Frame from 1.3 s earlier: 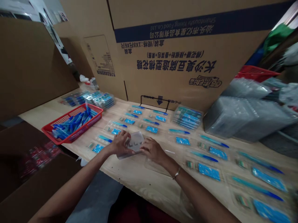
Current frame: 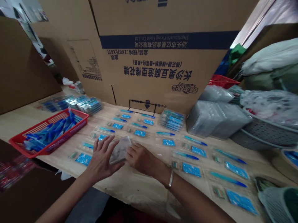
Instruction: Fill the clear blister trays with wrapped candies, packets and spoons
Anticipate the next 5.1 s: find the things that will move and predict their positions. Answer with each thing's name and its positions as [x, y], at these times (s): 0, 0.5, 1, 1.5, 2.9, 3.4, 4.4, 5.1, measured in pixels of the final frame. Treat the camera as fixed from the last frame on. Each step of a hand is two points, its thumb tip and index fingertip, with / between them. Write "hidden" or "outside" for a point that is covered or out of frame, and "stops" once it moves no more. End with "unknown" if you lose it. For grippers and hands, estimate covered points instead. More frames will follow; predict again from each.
clear blister tray: [125, 149] [145, 195] [139, 190] stops
clear blister tray: hidden hidden hidden hidden hidden [122, 144] outside hidden
left hand: [122, 161]/[121, 145] [133, 212]/[134, 201] [120, 156]/[117, 148] [120, 159]/[116, 148] [119, 156]/[115, 149] [119, 155]/[116, 149] [143, 164]/[143, 156] [122, 156]/[120, 147]
right hand: [128, 159]/[129, 161] [149, 185]/[148, 181] [143, 182]/[141, 183] [133, 168]/[128, 162] [133, 164]/[133, 166] [121, 155]/[123, 155] outside unknown

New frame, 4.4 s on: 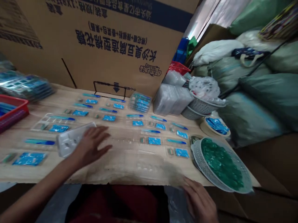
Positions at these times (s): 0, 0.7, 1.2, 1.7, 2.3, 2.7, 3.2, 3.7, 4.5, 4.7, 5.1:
stack of clear blister trays: [74, 139] [82, 140] [81, 140] [77, 141] [73, 140] [71, 141] [159, 99] [177, 90] stops
clear blister tray: [173, 175] hidden hidden hidden hidden hidden hidden [183, 171] stops
clear blister tray: hidden hidden hidden hidden hidden hidden [105, 124] [99, 138] [94, 134] stops
left hand: [110, 147]/[110, 139] [87, 145]/[84, 137] [87, 145]/[84, 137] [86, 145]/[85, 136] [50, 144]/[53, 143] unknown

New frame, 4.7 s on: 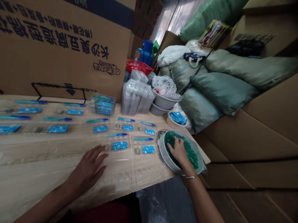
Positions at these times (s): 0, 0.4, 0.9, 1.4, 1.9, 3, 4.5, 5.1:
green wrapped candy: hidden hidden hidden hidden [70, 171] [61, 179] [76, 159] [76, 159]
left hand: [102, 164]/[108, 157] [93, 170]/[99, 165] [84, 186]/[83, 176] [60, 182]/[65, 173] [70, 176]/[75, 168] [65, 182]/[63, 179] [68, 184]/[79, 166] [65, 181]/[67, 172]
right hand: [169, 143]/[172, 137] [170, 144]/[171, 144] [111, 159]/[109, 160] [98, 163]/[96, 166] [77, 170]/[74, 173] [72, 187]/[62, 182] [87, 176]/[78, 173] [69, 182]/[64, 183]

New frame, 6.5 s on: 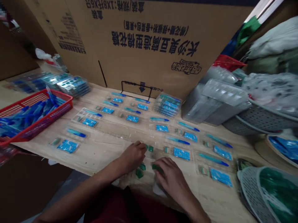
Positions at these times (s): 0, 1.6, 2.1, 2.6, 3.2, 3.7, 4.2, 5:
green wrapped candy: hidden [147, 157] [140, 161] [144, 162] [141, 145] stops
left hand: [143, 155]/[146, 157] [148, 158]/[146, 154] [143, 163]/[139, 163] [141, 160]/[141, 160] [133, 155]/[136, 158] [135, 151]/[138, 150] [152, 175]/[154, 172] [159, 173]/[157, 170]

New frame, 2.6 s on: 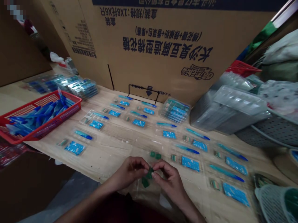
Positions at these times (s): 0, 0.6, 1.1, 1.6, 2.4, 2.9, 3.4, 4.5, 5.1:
green wrapped candy: [150, 170] [147, 151] stops
green wrapped candy: hidden hidden [166, 181] [166, 181] [168, 178] [158, 173] [142, 151] stops
green wrapped candy: hidden hidden hidden hidden hidden hidden hidden [147, 166] [140, 168]
left hand: [149, 168]/[147, 168] [138, 160]/[142, 164] [142, 157]/[144, 156] [158, 185]/[160, 181] [168, 184]/[165, 180] [163, 176]/[154, 177] [136, 157]/[137, 151] [148, 175]/[146, 172] [137, 169]/[140, 168]
right hand: [153, 170]/[153, 169] [148, 153]/[146, 153] [169, 166]/[168, 166] [217, 205]/[213, 198] [174, 183]/[169, 180] [162, 178]/[160, 177] [146, 154]/[141, 154] [152, 174]/[144, 170] [140, 172]/[142, 171]

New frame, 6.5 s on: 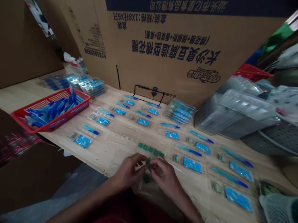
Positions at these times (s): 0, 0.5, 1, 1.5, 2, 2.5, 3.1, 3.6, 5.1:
green wrapped candy: [148, 162] [149, 162] [145, 162] [137, 158] [132, 138] stops
green wrapped candy: [148, 165] [148, 165] [148, 165] [148, 165] [148, 165] [148, 161] [151, 169] [153, 168] [166, 170]
left hand: [147, 166]/[148, 163] [147, 176]/[148, 170] [145, 169]/[142, 166] [129, 157]/[129, 153] [123, 153]/[124, 146] [124, 152]/[125, 145] [148, 170]/[152, 171] [153, 169]/[151, 168] [169, 175]/[164, 170]
right hand: [152, 168]/[148, 167] [152, 174]/[148, 173] [145, 168]/[145, 169] [137, 159]/[137, 158] [134, 140]/[131, 141] [153, 166]/[149, 166] [156, 170]/[153, 173] [158, 169]/[154, 174] [173, 172]/[166, 172]

